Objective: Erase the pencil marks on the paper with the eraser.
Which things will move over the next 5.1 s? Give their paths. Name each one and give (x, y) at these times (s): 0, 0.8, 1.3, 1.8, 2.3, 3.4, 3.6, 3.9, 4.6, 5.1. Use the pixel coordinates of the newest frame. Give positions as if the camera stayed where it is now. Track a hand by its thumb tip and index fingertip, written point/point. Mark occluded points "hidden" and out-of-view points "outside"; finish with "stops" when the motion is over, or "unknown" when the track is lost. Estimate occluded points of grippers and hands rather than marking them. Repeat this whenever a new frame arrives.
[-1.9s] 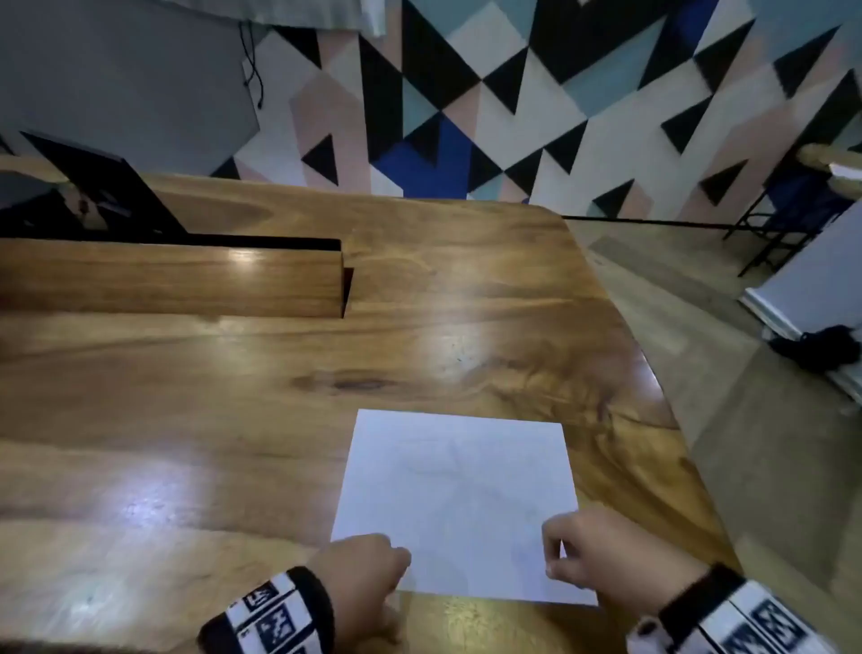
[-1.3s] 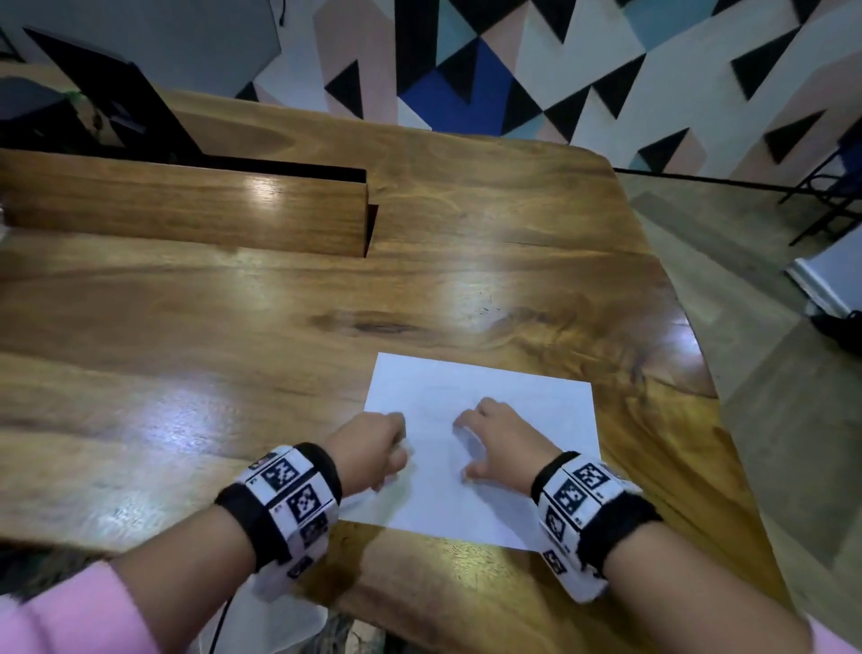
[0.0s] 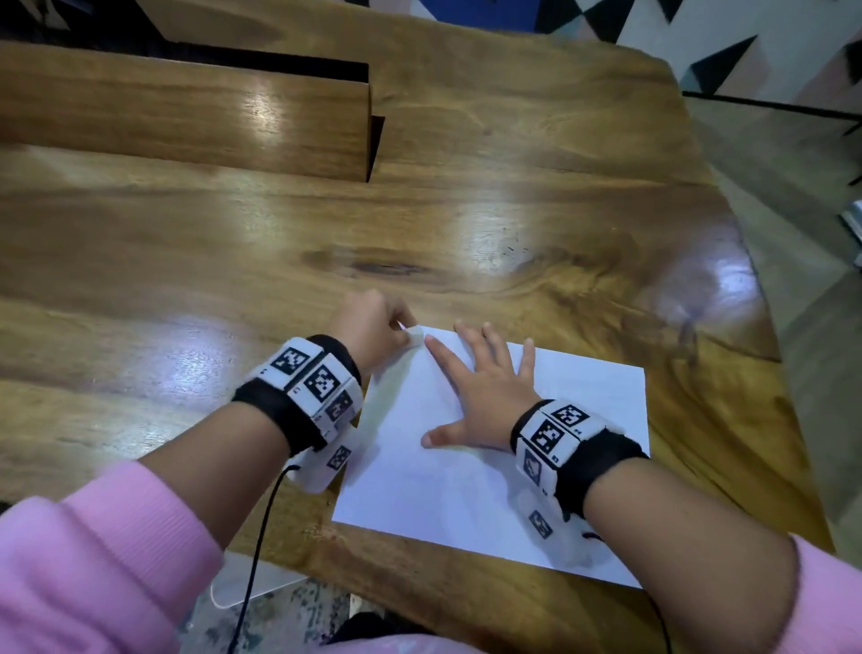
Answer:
small white eraser: (412, 336) (408, 362) (411, 339) (396, 369) (403, 348) (404, 375) (409, 376) (405, 359) (413, 413) (418, 350)
left hand: (412, 332)/(413, 327) (407, 350)/(415, 350) (409, 339)/(418, 322) (396, 357)/(404, 356) (397, 339)/(408, 338) (395, 359)/(412, 359) (418, 368)/(416, 367) (405, 352)/(412, 346) (406, 403)/(420, 410) (409, 342)/(422, 343)

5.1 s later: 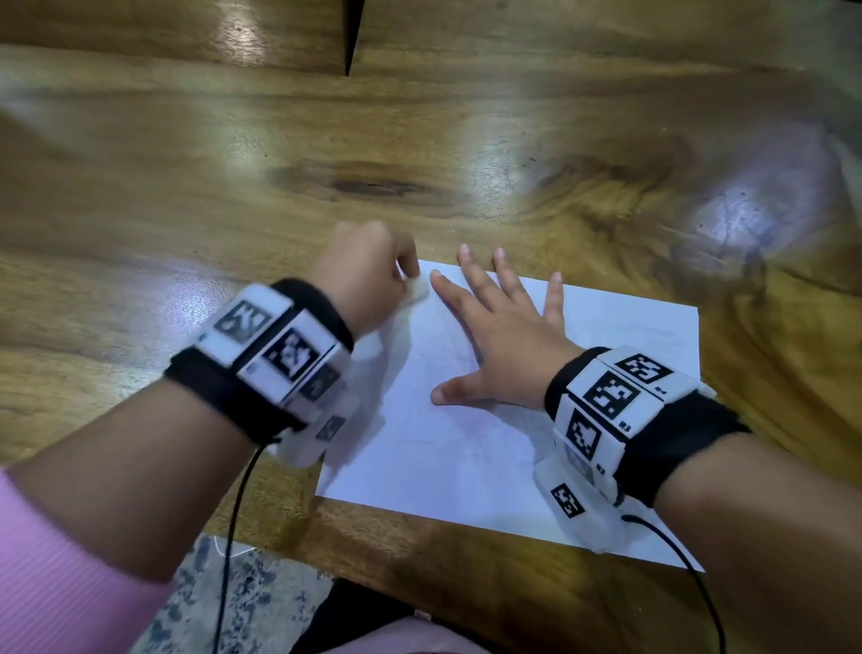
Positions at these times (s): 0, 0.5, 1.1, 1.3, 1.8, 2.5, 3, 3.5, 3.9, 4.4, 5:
small white eraser: (415, 289) (409, 355) (427, 283) (423, 358) (430, 303) (432, 295) (423, 368) (410, 314) (427, 345) (425, 333) (390, 397)
left hand: (402, 279)/(420, 280) (399, 343)/(412, 343) (418, 274)/(428, 272) (409, 342)/(423, 346) (420, 284)/(435, 282) (425, 274)/(436, 276) (417, 348)/(427, 349) (407, 299)/(412, 303) (424, 334)/(429, 337) (428, 324)/(430, 329) (396, 387)/(398, 375)
right hand: (426, 398)/(432, 267) (458, 395)/(438, 284) (459, 396)/(439, 283) (459, 395)/(439, 283) (457, 407)/(440, 282) (457, 406)/(443, 278) (458, 407)/(442, 281) stops

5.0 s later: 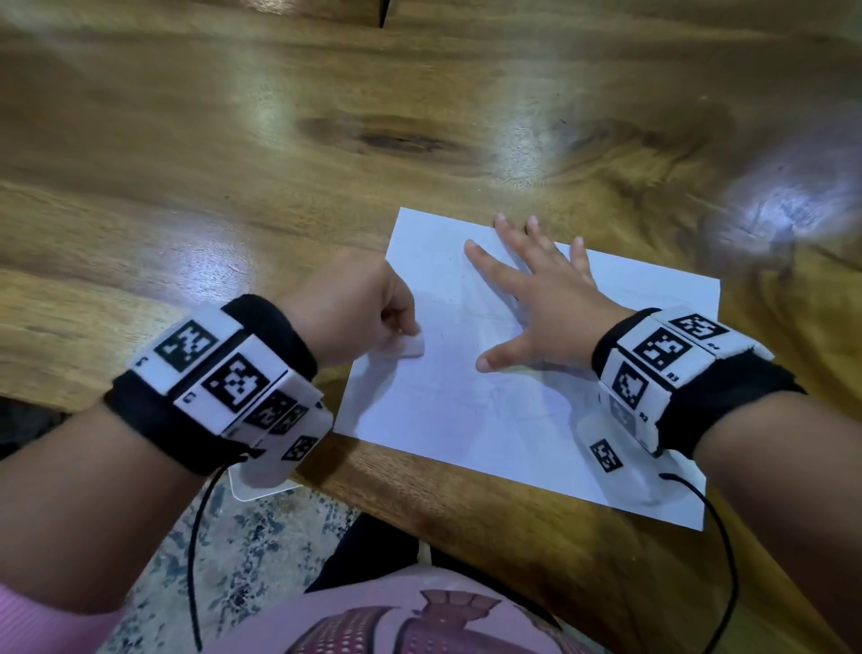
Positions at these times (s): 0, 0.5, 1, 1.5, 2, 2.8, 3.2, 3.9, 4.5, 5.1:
small white eraser: (408, 345) (407, 304) (392, 380) (395, 364) (410, 309) (400, 337) (420, 370) (435, 313) (443, 381) (449, 341)
left hand: (414, 335)/(417, 325) (403, 293)/(404, 294) (382, 374)/(388, 381) (398, 353)/(388, 363) (410, 298)/(408, 302) (405, 329)/(399, 334) (420, 361)/(412, 371) (444, 314)/(435, 311) (454, 373)/(432, 384) (440, 337)/(452, 327)
right hand: (470, 367)/(465, 239) (470, 365)/(465, 238) (470, 365)/(465, 239) (470, 366)/(465, 239) (474, 387)/(447, 257) (475, 387)/(448, 259) (474, 386)/(449, 258) (474, 387)/(449, 258) (473, 386)/(450, 257) (518, 382)/(496, 273)

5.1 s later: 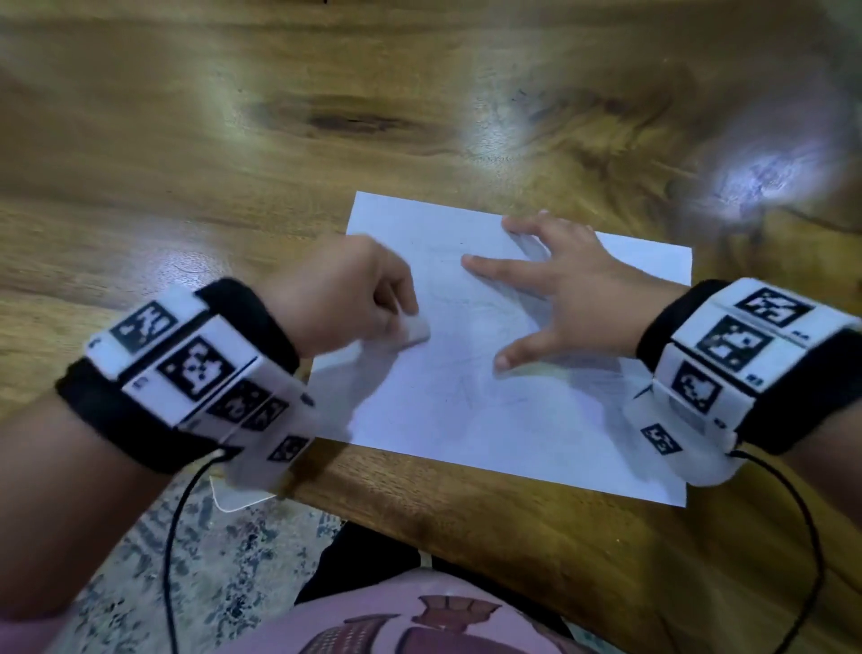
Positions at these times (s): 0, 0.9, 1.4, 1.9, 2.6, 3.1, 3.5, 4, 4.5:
small white eraser: (414, 329) (429, 299) (434, 329) (428, 393) (426, 321) (415, 293) (421, 311) (429, 235) (422, 281)
left hand: (403, 325)/(415, 314) (428, 290)/(430, 294) (434, 317)/(426, 325) (427, 388)/(404, 402) (424, 315)/(427, 316) (422, 285)/(420, 276) (422, 308)/(417, 308) (423, 233)/(434, 221) (405, 254)/(432, 263)
right hand: (488, 366)/(460, 254) (473, 375)/(450, 250) (475, 375)/(456, 247) (475, 375)/(456, 247) (475, 373)/(457, 245) (475, 375)/(457, 246) (474, 374)/(463, 237) stops

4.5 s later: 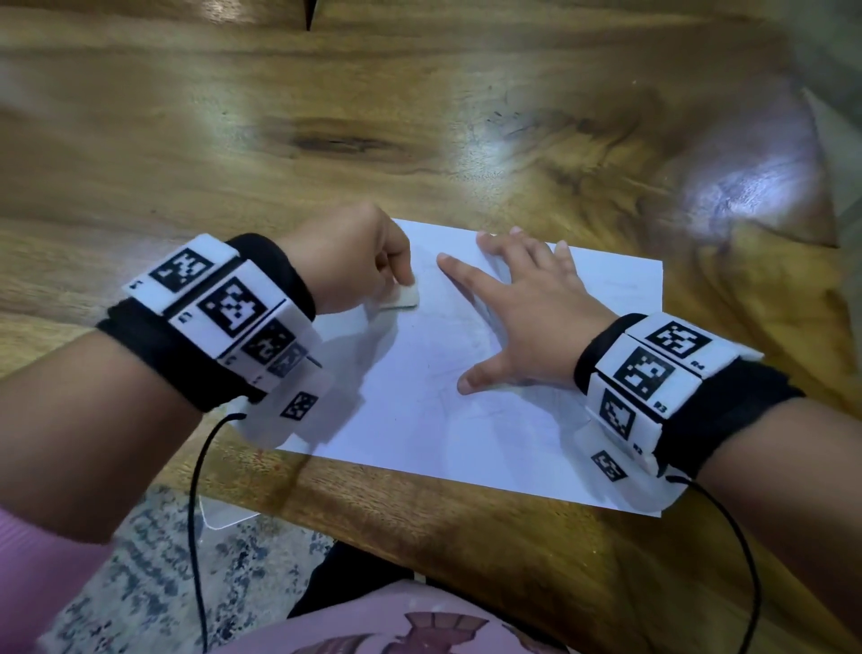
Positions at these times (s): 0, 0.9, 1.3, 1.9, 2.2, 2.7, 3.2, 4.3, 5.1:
small white eraser: (400, 297) (412, 253) (424, 281) (409, 261) (425, 309) (425, 273) (433, 269) (407, 269) (440, 285)
left hand: (383, 271)/(409, 279) (390, 235)/(414, 240) (409, 262)/(428, 269) (415, 251)/(414, 244) (417, 288)/(428, 294) (409, 253)/(428, 259) (432, 255)/(436, 259) (402, 251)/(411, 249) (426, 271)/(443, 280)
right hand: (452, 388)/(439, 249) (452, 388)/(451, 242) (451, 388)/(450, 241) (479, 370)/(463, 245) (479, 370)/(463, 244) (476, 368)/(455, 244) (475, 369)/(458, 244) (478, 367)/(458, 244) (477, 371)/(467, 243)

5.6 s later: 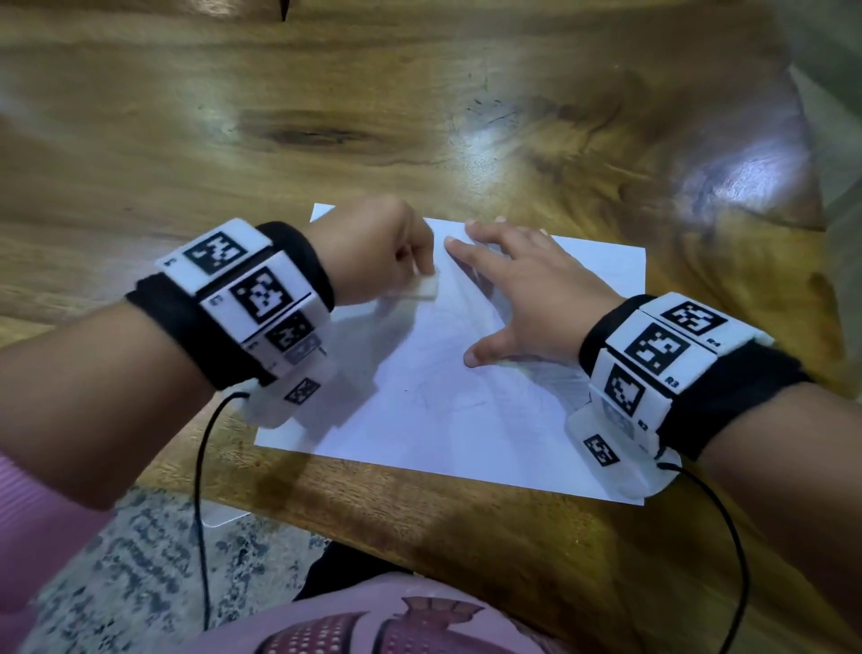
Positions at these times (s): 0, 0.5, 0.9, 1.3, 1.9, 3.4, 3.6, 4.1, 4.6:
small white eraser: (419, 286) (428, 256) (419, 287) (412, 296) (421, 393) (430, 406) (417, 363) (440, 393) (439, 429)
left hand: (408, 258)/(430, 267) (423, 230)/(433, 235) (427, 277)/(422, 279) (423, 284)/(418, 282) (426, 391)/(399, 409) (421, 401)/(412, 413) (421, 364)/(410, 370) (444, 390)/(430, 402) (422, 426)/(413, 438)

